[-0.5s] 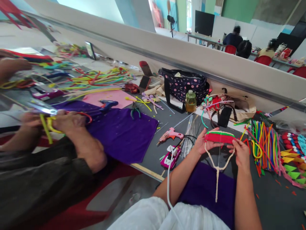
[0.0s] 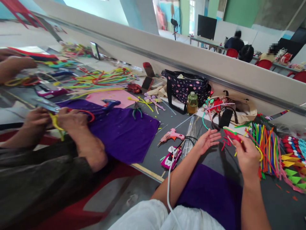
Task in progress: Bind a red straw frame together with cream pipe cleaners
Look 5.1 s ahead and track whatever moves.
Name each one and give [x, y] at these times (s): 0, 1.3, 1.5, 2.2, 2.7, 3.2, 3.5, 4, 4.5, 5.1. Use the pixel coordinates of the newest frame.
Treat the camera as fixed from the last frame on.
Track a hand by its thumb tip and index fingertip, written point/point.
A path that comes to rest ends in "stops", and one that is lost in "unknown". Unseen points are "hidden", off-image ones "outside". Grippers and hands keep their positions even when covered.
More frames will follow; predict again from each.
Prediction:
red and green frame with cream Y-shaped pipe cleaner stem: [234, 137] [225, 147] [224, 147] [225, 145] [225, 144] [225, 144] [225, 144] [226, 146] [227, 146] [225, 148]
left hand: [211, 129]/[218, 131] [215, 151]/[216, 145] [214, 148]/[215, 144] [214, 143]/[213, 143] [213, 139]/[214, 140] [214, 139]/[213, 140] [214, 139]/[212, 139] [217, 137]/[217, 139] [218, 141]/[217, 140] [219, 136]/[219, 141]
right hand: [234, 142]/[235, 137] [239, 143]/[239, 145] [238, 143]/[237, 144] [240, 144]/[239, 147] [239, 146]/[238, 148] [239, 146]/[238, 148] [238, 147]/[237, 148] [239, 145]/[239, 147] [239, 146]/[238, 147] [237, 146]/[236, 148]

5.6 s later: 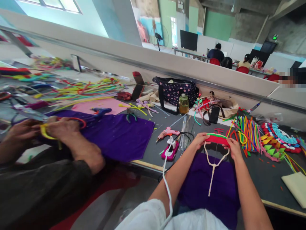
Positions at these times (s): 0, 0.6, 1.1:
left hand: [211, 134]/[210, 135] [194, 134]/[205, 135] [195, 135]/[206, 135]
right hand: [227, 138]/[227, 139] [237, 144]/[228, 142] [227, 149]/[227, 144]

